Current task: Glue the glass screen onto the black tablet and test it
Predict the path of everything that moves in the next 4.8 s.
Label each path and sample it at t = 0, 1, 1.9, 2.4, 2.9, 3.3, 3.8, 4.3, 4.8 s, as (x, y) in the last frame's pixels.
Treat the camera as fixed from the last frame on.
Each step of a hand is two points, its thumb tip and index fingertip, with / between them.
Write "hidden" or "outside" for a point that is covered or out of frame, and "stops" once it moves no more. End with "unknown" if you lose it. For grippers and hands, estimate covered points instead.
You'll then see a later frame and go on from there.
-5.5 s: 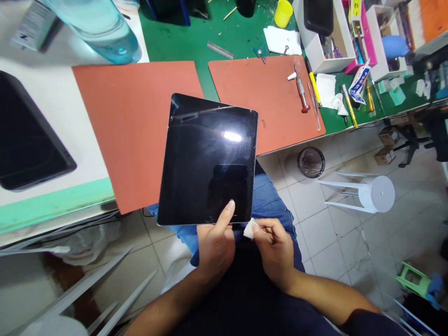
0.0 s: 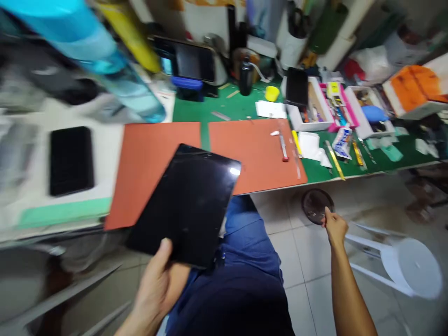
black tablet: (188, 205) (215, 180) (217, 180) (217, 180) (217, 180) (217, 180) (214, 185) stops
left hand: (165, 241)/(183, 228) (218, 278)/(201, 264) (215, 278)/(205, 269) (127, 309)/(152, 286) (171, 262)/(173, 244) (218, 237)/(218, 232) (169, 238)/(183, 230) (183, 240)/(190, 218) (186, 238)/(195, 215)
right hand: (323, 203)/(322, 207) (262, 199)/(246, 212) (212, 271)/(208, 265) (170, 250)/(180, 242) unknown

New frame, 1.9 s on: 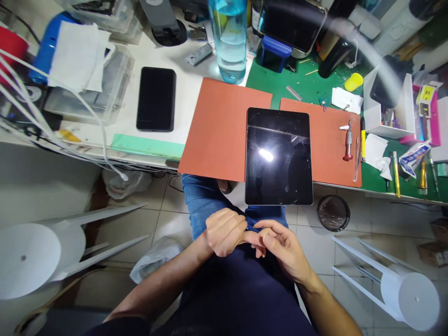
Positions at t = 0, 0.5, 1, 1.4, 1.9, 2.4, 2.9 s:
left hand: (255, 241)/(247, 231) (175, 238)/(191, 228) (206, 215)/(207, 201) (247, 209)/(245, 204) (222, 195)/(229, 192) (241, 201)/(246, 184) (243, 200)/(249, 183)
right hand: (264, 235)/(254, 229) (210, 205)/(215, 201) unknown

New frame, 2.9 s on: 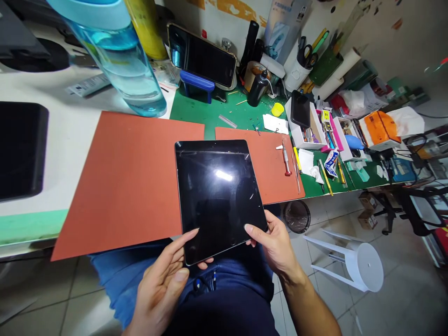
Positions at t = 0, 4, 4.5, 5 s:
black tablet: (219, 197) hidden hidden (259, 184)
folded white cleaning cloth: (382, 172) (382, 172) (387, 171) (362, 253)
right hand: (246, 227)/(248, 220) (386, 173)/(390, 173) (397, 168)/(399, 170) (391, 258)/(381, 259)

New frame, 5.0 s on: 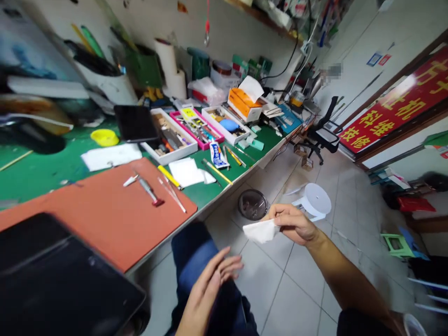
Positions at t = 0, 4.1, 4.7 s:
black tablet: (59, 280) outside outside
folded white cleaning cloth: (260, 231) hidden outside

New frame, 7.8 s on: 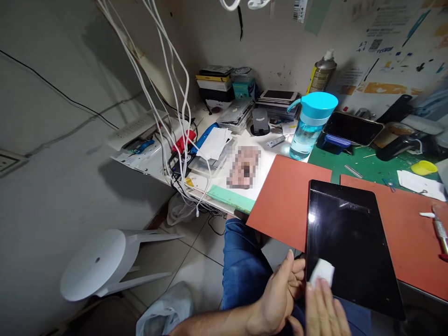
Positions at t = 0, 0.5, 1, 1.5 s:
black tablet: (348, 245) (348, 235) (347, 229) (345, 230)
folded white cleaning cloth: (322, 274) (331, 270) (315, 242) (307, 237)
left hand: (291, 249)/(328, 273) (297, 248)/(323, 261) (295, 249)/(318, 260) (292, 246)/(319, 262)
right hand: (297, 316)/(309, 290) (304, 320)/(321, 281) (291, 318)/(307, 260) (310, 333)/(302, 250)

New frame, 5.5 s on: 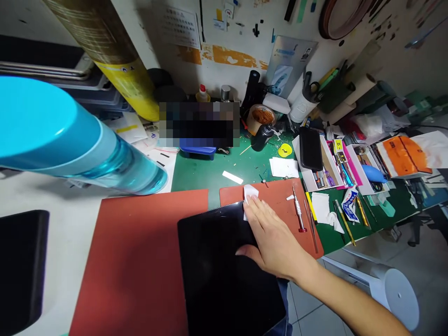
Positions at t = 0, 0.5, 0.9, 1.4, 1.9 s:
folded white cleaning cloth: (251, 196) (263, 234) (262, 225) (279, 277) (264, 288)
right hand: (237, 258)/(244, 212) (249, 298)/(256, 245) (247, 282)/(256, 235) outside/(272, 292) outside/(255, 307)

